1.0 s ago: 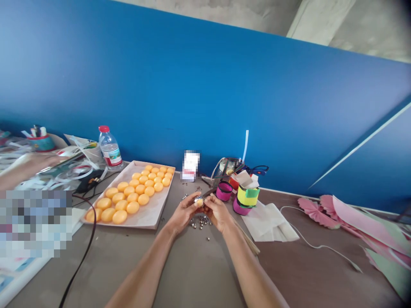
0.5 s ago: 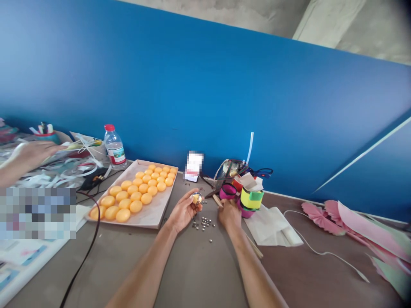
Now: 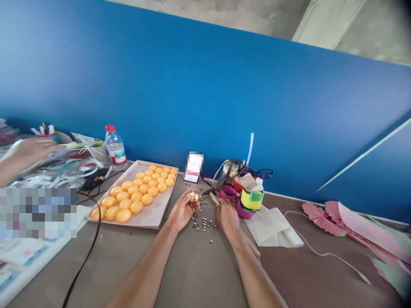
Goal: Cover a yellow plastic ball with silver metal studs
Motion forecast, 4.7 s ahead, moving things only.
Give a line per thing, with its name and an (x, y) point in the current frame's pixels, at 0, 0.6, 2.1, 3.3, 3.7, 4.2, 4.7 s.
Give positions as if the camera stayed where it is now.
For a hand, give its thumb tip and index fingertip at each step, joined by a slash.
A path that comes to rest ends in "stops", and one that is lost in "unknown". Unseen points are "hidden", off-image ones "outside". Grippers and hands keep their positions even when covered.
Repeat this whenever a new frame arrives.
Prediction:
yellow ball with silver studs: (193, 197) (188, 196) (185, 191) (186, 193) (189, 193) (189, 194) (192, 196)
wooden stick: (235, 225) (223, 223) (222, 220) (234, 224) (236, 227) stops
left hand: (191, 195)/(193, 188) (188, 193)/(191, 189) (181, 189)/(187, 192) (182, 190)/(188, 188) (183, 191)/(190, 190) (185, 191)/(191, 191) (187, 193)/(193, 190)
right hand: (221, 205)/(218, 201) (211, 204)/(206, 202) (209, 206)/(205, 201) (221, 204)/(218, 200) (221, 207)/(220, 204) (198, 218)/(199, 211) unknown

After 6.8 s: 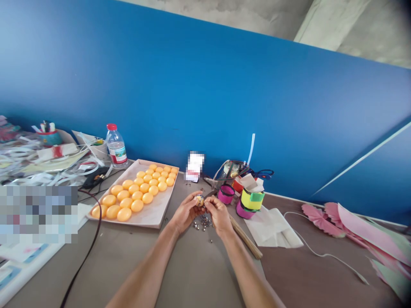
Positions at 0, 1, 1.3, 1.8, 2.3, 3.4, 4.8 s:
left hand: (199, 199)/(202, 193) (201, 203)/(204, 196) (198, 199)/(201, 194) (192, 194)/(197, 191) (192, 194)/(195, 190) (197, 198)/(202, 194) (201, 202)/(204, 198)
right hand: (206, 202)/(206, 204) (205, 204)/(209, 205) (209, 201)/(210, 203) (204, 214)/(202, 216) (203, 218)/(200, 219) (207, 202)/(208, 203) (205, 204)/(209, 207)

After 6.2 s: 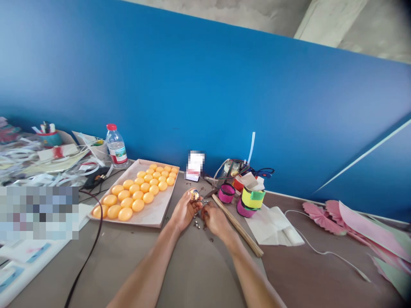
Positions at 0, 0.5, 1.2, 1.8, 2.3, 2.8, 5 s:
left hand: (192, 192)/(195, 189) (194, 194)/(197, 190) (196, 195)/(199, 191) stops
right hand: (206, 214)/(202, 217) (208, 201)/(209, 203) (209, 202)/(208, 199) (205, 202)/(206, 203) (206, 203)/(208, 203) (206, 203)/(203, 204) (208, 197)/(210, 205)

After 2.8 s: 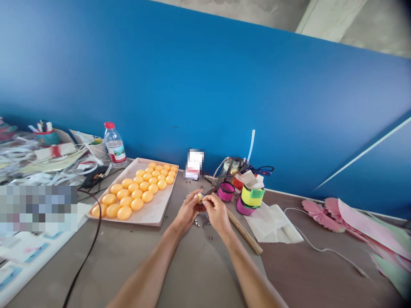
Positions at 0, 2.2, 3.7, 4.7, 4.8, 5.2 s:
right hand: (206, 201)/(203, 202) (207, 196)/(210, 203) (210, 194)/(211, 200) (211, 195)/(214, 200) (211, 195)/(214, 200) (206, 200)/(206, 199)

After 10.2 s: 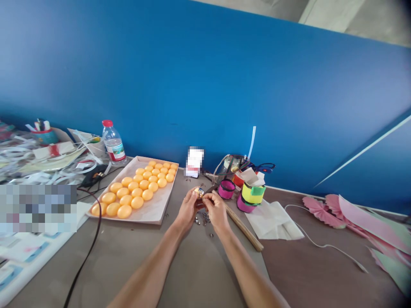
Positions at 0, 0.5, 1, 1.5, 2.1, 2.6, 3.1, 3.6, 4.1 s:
yellow ball with silver studs: (199, 192) (200, 194) (196, 190) (195, 191) (194, 190) (189, 187) (193, 189) (198, 192) (199, 194)
left hand: (197, 192)/(200, 189) (200, 194)/(201, 190) (192, 189)/(196, 190) (191, 189)/(195, 190) (191, 188)/(194, 189) (185, 185)/(190, 188) (190, 188)/(193, 186) (195, 190)/(198, 188) (198, 192)/(200, 189)
right hand: (204, 199)/(203, 199) (205, 198)/(205, 200) (208, 203)/(208, 201) (211, 209)/(209, 211) (206, 211)/(203, 214) (202, 211)/(200, 213) (207, 203)/(206, 204) (205, 198)/(205, 197) (205, 199)/(204, 199)

